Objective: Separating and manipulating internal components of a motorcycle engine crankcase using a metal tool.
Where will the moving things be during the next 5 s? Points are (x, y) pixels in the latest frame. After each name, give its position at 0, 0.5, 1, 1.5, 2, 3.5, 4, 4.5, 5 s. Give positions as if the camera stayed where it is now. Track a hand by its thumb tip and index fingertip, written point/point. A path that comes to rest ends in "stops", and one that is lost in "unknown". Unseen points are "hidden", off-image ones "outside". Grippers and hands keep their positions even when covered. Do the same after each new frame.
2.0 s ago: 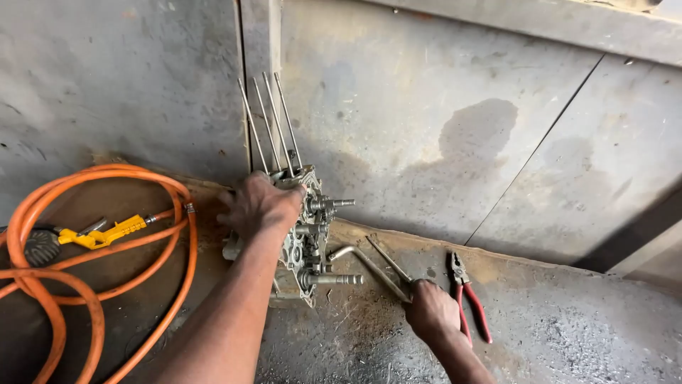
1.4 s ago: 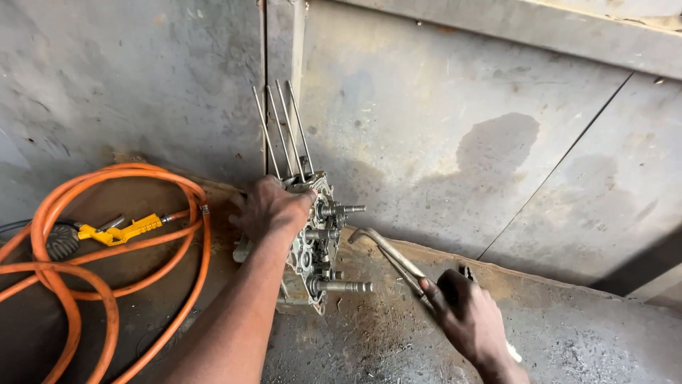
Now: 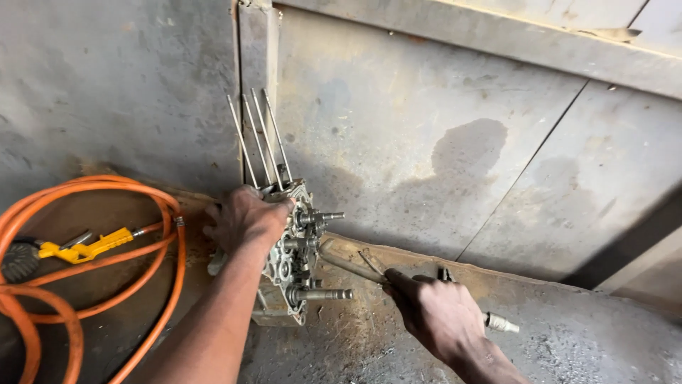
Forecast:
L-shaped metal socket wrench: (382, 281) (362, 310) (369, 294) (379, 307) (387, 299) (367, 298) (372, 291) (371, 291) (383, 290)
right hand: (389, 290)/(396, 288) (374, 324)/(366, 295) (379, 305)/(376, 295) (393, 319)/(381, 293) (392, 303)/(393, 305) (369, 302)/(381, 315) (373, 294)/(385, 313) (373, 295)/(389, 315) (385, 293)/(403, 316)

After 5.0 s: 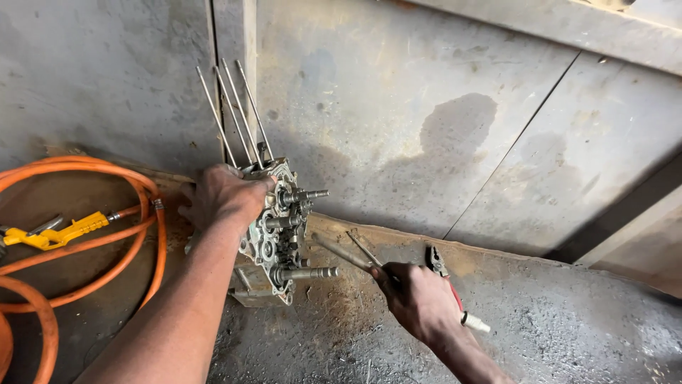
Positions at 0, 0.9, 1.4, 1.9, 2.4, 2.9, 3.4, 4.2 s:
L-shaped metal socket wrench: (371, 269) (367, 261) (364, 256) (369, 252) (369, 262) (371, 301) (359, 310) (402, 322)
engine crankcase with four long studs: (262, 233) (259, 231) (259, 230) (260, 231) (264, 231) (267, 230) (275, 235) (291, 244)
left hand: (275, 183)/(251, 190) (275, 180)/(252, 191) (273, 182)/(253, 193) (276, 180)/(255, 193) (279, 182)/(257, 191) (282, 180)/(255, 189) (298, 190)/(267, 191) (327, 209)/(295, 197)
right hand: (373, 272)/(391, 294) (372, 269)/(369, 289) (365, 257)/(366, 283) (369, 253)/(369, 281) (367, 260)/(363, 292) (377, 307)/(365, 329) (362, 315)/(345, 332) (404, 318)/(384, 321)

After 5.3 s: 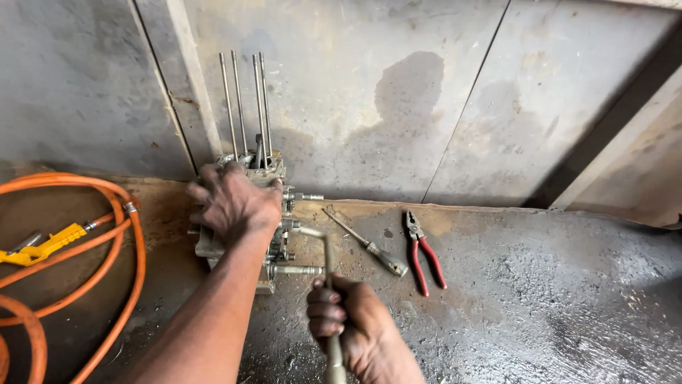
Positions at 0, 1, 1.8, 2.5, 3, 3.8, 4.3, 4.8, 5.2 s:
L-shaped metal socket wrench: (330, 283) (349, 277) (356, 285) (327, 287) (306, 290) (325, 285) (293, 293) (300, 298) (291, 299)
left hand: (282, 186)/(246, 180) (278, 188)/(242, 180) (286, 199)/(233, 169) (278, 196)/(227, 174) (276, 195)/(213, 165) (273, 196)/(219, 168) (272, 196)/(223, 173) stops
right hand: (326, 276)/(323, 283) (345, 266)/(339, 273) (363, 264)/(340, 273) (314, 292)/(321, 307) (301, 283)/(296, 308) (325, 270)/(321, 283) (291, 279)/(287, 300) (299, 285)/(295, 309) (292, 293)/(275, 324)

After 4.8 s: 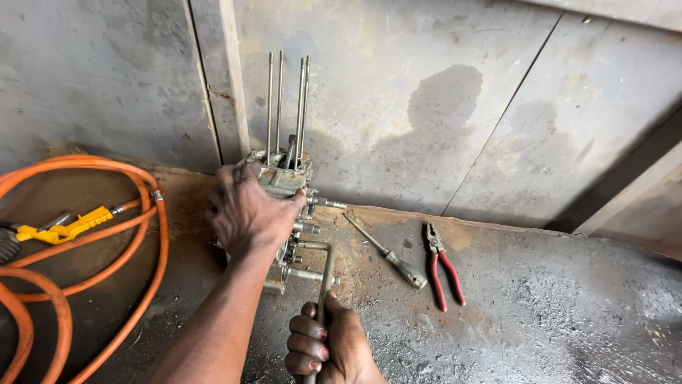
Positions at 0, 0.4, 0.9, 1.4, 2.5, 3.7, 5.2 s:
L-shaped metal socket wrench: (322, 302) (311, 302) (366, 268) (350, 258) stops
left hand: (303, 196)/(258, 169) (304, 196)/(257, 171) (302, 193)/(257, 169) (301, 186)/(251, 174) (300, 188)/(254, 175) (290, 180)/(236, 167) (289, 185)/(244, 172)
right hand: (322, 288)/(319, 313) (315, 296)/(299, 326) (357, 279)/(355, 281) (282, 264)/(291, 240) (287, 262)/(297, 233) (288, 250)/(294, 231) (282, 243)/(288, 246)

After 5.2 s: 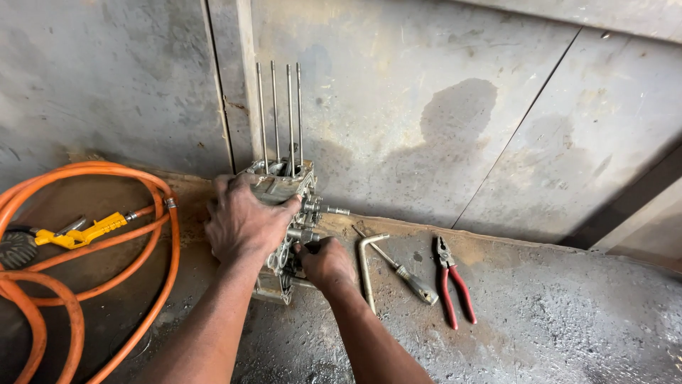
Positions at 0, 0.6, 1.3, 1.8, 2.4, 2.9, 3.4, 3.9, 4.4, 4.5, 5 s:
right hand: (293, 253)/(298, 256) (310, 239)/(307, 245) (316, 249)/(318, 253) (290, 240)/(301, 247) (288, 243)/(301, 252) (301, 242)/(309, 244) (304, 243)/(307, 249) (315, 244)/(319, 234) (313, 243)/(321, 238) (304, 244)/(316, 237) (308, 244)/(315, 244)

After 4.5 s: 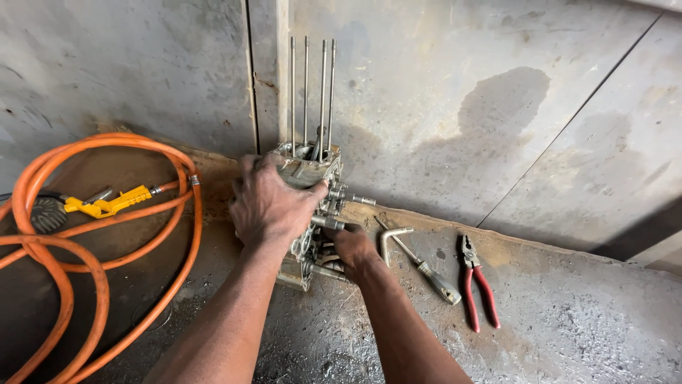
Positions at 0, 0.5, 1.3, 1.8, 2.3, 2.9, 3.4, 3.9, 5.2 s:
right hand: (325, 231)/(336, 225) (328, 232)/(334, 232) (332, 234)/(337, 235) (329, 234)/(330, 238) (322, 243)/(326, 241) (316, 253)/(326, 241) (317, 241)/(317, 252) (312, 237)/(321, 263) (316, 272)/(325, 291)

